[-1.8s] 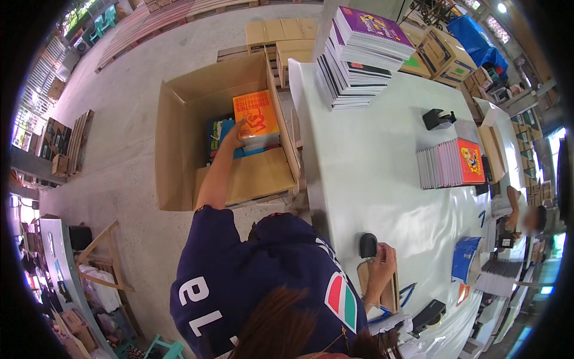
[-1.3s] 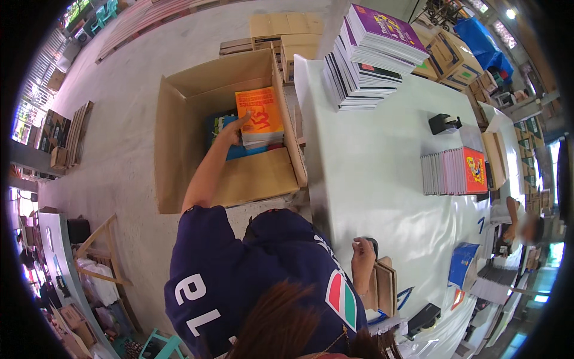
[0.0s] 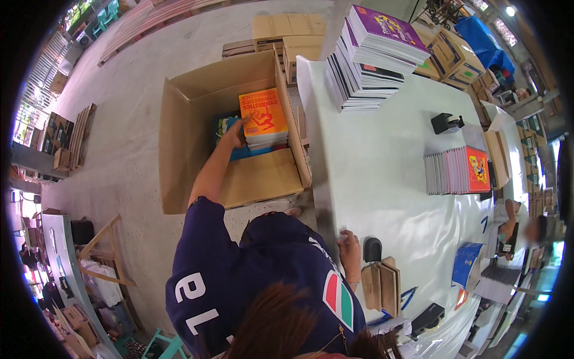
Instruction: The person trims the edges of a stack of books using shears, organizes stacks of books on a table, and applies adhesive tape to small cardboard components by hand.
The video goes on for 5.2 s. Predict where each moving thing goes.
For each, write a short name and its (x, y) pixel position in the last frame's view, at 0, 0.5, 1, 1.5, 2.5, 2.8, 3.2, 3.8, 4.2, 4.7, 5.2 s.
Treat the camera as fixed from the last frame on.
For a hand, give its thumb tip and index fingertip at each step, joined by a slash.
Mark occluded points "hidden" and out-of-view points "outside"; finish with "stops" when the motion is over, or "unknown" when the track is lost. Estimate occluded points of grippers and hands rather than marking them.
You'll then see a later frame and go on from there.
stack of orange gymnastics books: (263, 116) (262, 115) (263, 114) (262, 116) (261, 116) (237, 113) (322, 130) (445, 269) (420, 266) stops
left hand: (249, 115)/(250, 129) (247, 114)/(252, 125) (251, 112)/(256, 123) (257, 110)/(252, 119) (253, 110)/(257, 111) (226, 117)/(234, 114) (288, 149)/(311, 132) (325, 164)/(327, 142) (243, 119)/(237, 124) (250, 124)/(247, 136) (253, 126)/(254, 129)
right hand: (338, 241)/(343, 233) (340, 239)/(344, 233) (341, 237)/(344, 234) (342, 234)/(345, 234) (341, 235)/(345, 234) (339, 240)/(340, 236) (354, 237)/(376, 197) (446, 281)/(445, 269) (425, 279)/(419, 275) (425, 298)/(428, 294) (411, 313)/(414, 309)

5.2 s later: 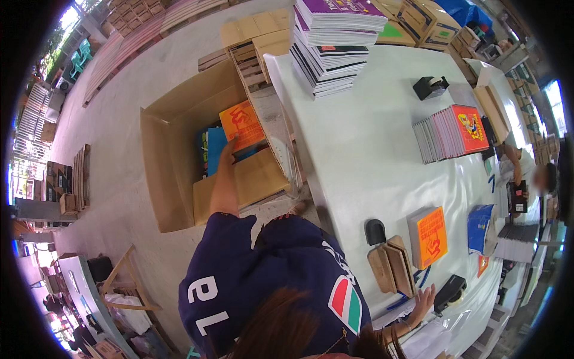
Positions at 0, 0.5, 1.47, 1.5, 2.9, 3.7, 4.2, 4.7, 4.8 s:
stack of orange gymnastics books: (242, 126) (247, 124) (214, 122) (223, 120) (437, 240) stops
black rounded pad: (375, 232) (375, 232) (375, 232) (375, 232) (375, 232) (403, 193) (398, 207) (409, 230) (413, 247)
left hand: (236, 132)/(238, 134) (247, 137)/(243, 130) (173, 143)/(179, 124) (173, 144)/(180, 122) (437, 222)/(430, 214) (395, 184)/(395, 178) (393, 197)/(395, 191) (409, 220)/(412, 218) (414, 234)/(419, 233)
right hand: (430, 289)/(433, 285) (436, 290)/(439, 284) (437, 252)/(438, 240) (436, 250)/(437, 237) (436, 263)/(428, 258) (401, 275)/(395, 273) (436, 264)/(436, 264) (438, 259)/(439, 260) (437, 258)/(438, 260)

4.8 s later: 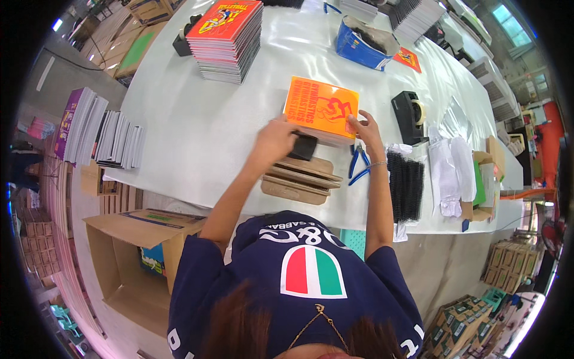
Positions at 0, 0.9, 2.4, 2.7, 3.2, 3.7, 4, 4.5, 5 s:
single orange gymnastics book: (322, 106) (363, 180) (281, 162) stops
black rounded pad: (302, 146) (322, 159) (322, 159) (322, 159) (322, 159) (322, 159) (322, 159) (331, 156) (339, 171)
brown slotted book holder: (300, 180) (300, 180) (278, 170) stops
black spiral binding coil: hidden hidden hidden (341, 179) (337, 181) (335, 183) (340, 204) (334, 199) (339, 200)
left hand: (293, 136)/(298, 128) (255, 157)/(255, 145) (316, 185)/(308, 162) (323, 178)/(312, 167) (320, 180)/(311, 168) (320, 181)/(315, 169) (310, 189)/(316, 182) (311, 188)/(318, 183) (317, 189)/(317, 182)
right hand: (349, 115)/(358, 111) (379, 184)/(388, 176) (364, 170)/(361, 161) (335, 179)/(333, 169) (333, 182)/(332, 174) (328, 182)/(329, 177) (329, 192)/(327, 183) (330, 167)/(333, 143) (334, 188)/(342, 167)

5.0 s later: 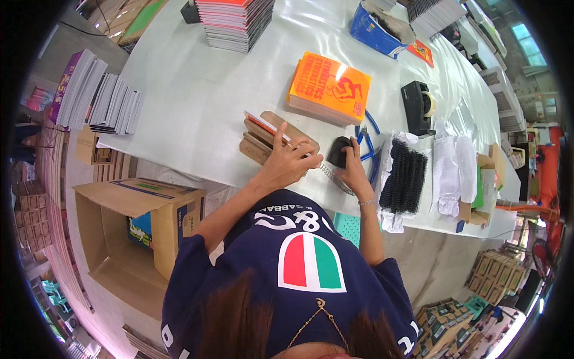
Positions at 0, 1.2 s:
black rounded pad: (340, 152) (346, 164)
left hand: (316, 168)/(317, 160) (309, 160)/(299, 143)
right hand: (333, 170)/(343, 149) (374, 171)/(353, 167)

